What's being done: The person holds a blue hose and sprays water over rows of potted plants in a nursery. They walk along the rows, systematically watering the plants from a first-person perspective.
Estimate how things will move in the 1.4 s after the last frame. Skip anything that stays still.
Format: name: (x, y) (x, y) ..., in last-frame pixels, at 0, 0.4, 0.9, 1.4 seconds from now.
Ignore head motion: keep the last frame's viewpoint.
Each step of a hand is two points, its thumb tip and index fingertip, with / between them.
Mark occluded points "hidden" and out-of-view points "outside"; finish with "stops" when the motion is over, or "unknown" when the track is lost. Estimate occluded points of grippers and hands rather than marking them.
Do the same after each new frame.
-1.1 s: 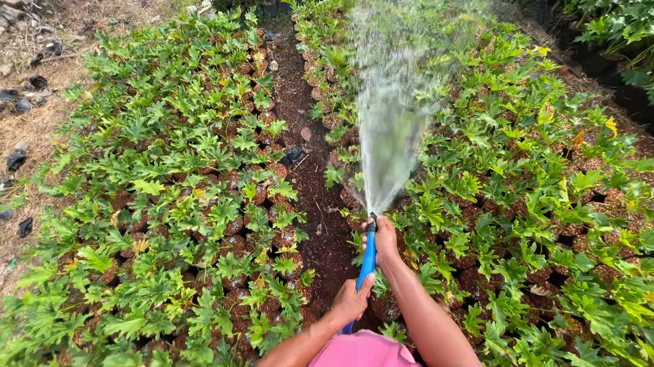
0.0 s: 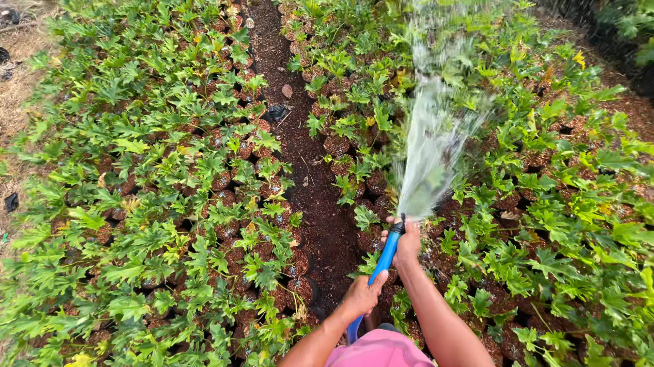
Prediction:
blue garden hose: (385, 258) (391, 272) (416, 258) (417, 244)
left hand: (385, 272)/(376, 295) (393, 288)/(380, 314) (416, 270)/(405, 294) (417, 255)/(407, 280)
right hand: (408, 219)/(389, 220) (412, 226)/(403, 227) (451, 217)/(434, 219) (450, 198)/(434, 203)

